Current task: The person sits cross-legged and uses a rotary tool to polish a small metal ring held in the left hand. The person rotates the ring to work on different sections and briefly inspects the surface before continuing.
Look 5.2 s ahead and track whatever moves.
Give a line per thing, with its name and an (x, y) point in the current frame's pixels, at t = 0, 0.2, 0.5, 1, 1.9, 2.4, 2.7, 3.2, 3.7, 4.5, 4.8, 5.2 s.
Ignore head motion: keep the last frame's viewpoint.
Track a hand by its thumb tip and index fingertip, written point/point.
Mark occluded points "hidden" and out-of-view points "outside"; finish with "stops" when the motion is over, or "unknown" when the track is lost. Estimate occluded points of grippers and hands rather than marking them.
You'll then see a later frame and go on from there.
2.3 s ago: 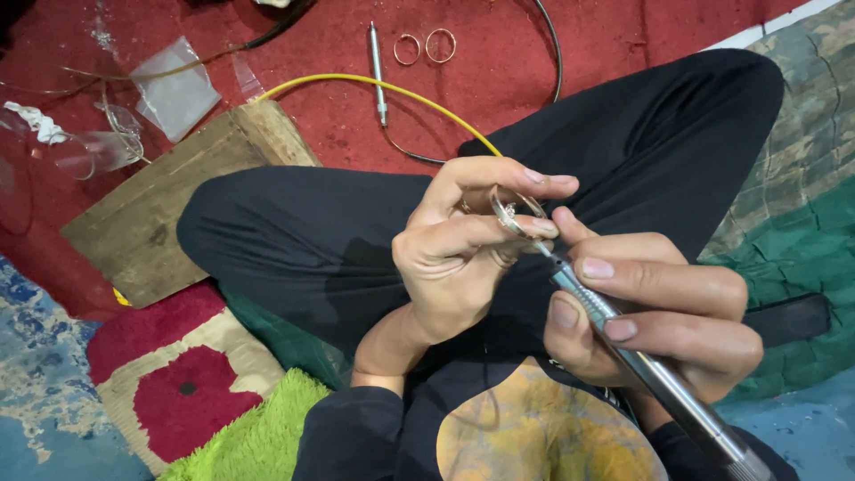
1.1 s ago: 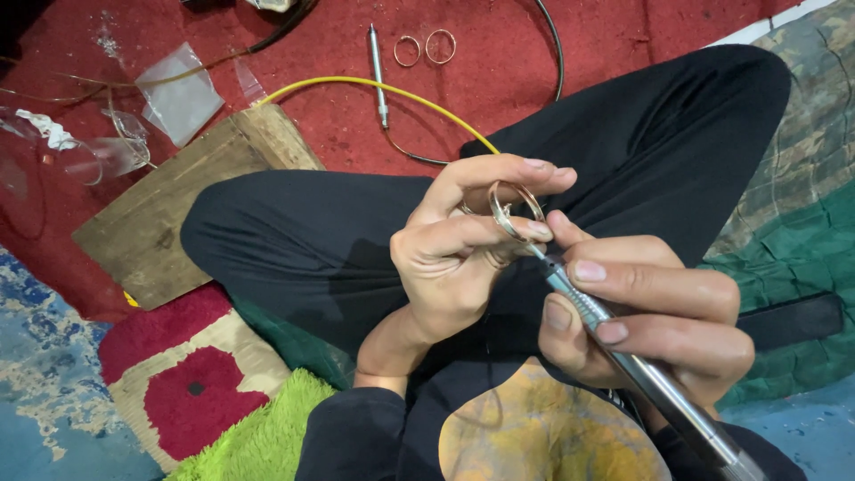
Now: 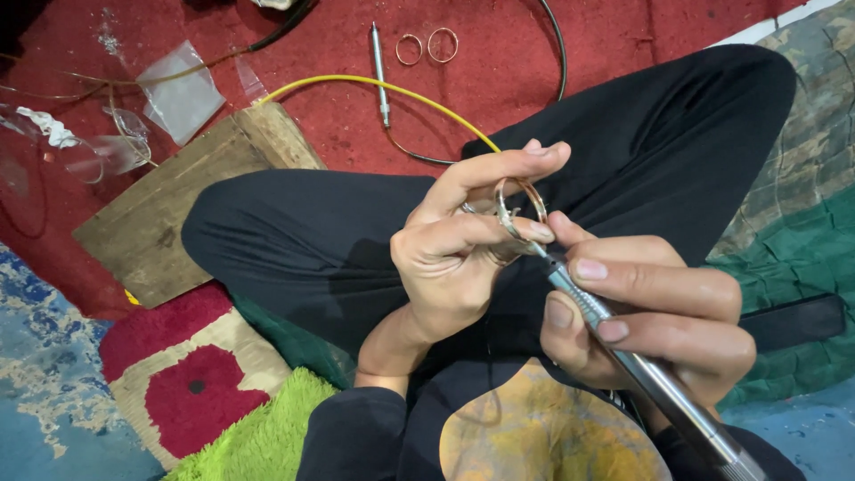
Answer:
left hand: (533, 229)/(525, 257) (536, 232)/(540, 245) (541, 230)/(543, 243) (542, 230)/(544, 237) stops

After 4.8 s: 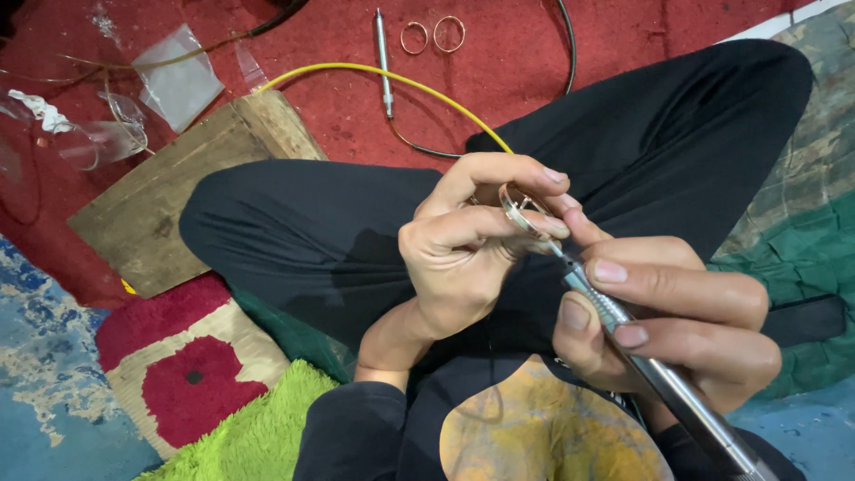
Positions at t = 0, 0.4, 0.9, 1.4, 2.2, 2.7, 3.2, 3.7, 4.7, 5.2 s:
silver rotary tool handpiece: (656, 369) (651, 370) (649, 369) (643, 369) (645, 368) (639, 368) (638, 367) (637, 369) (635, 373) (643, 373)

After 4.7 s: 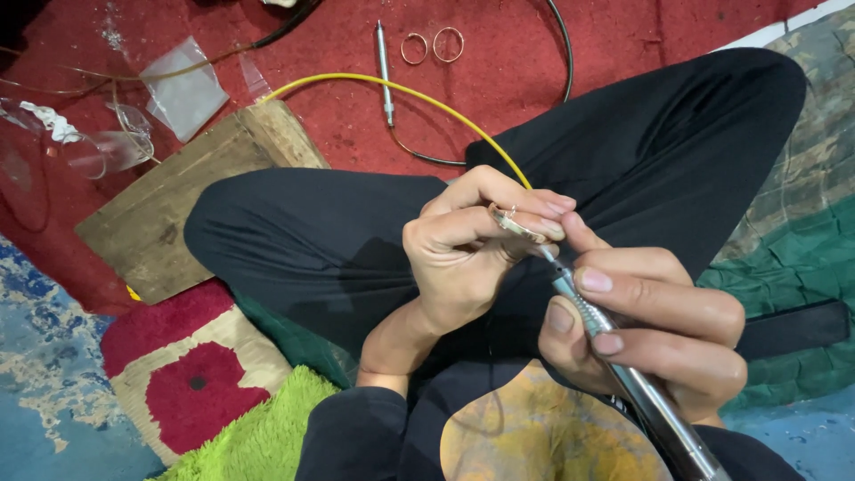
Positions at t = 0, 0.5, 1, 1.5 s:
small gold metal ring: (518, 224) (519, 225) (524, 218) (536, 205)
silver rotary tool handpiece: (629, 371) (636, 372) (675, 365) (637, 368)
right hand: (559, 311)/(625, 342) (563, 306)/(626, 340) (597, 308)/(670, 335) (565, 307)/(626, 336)

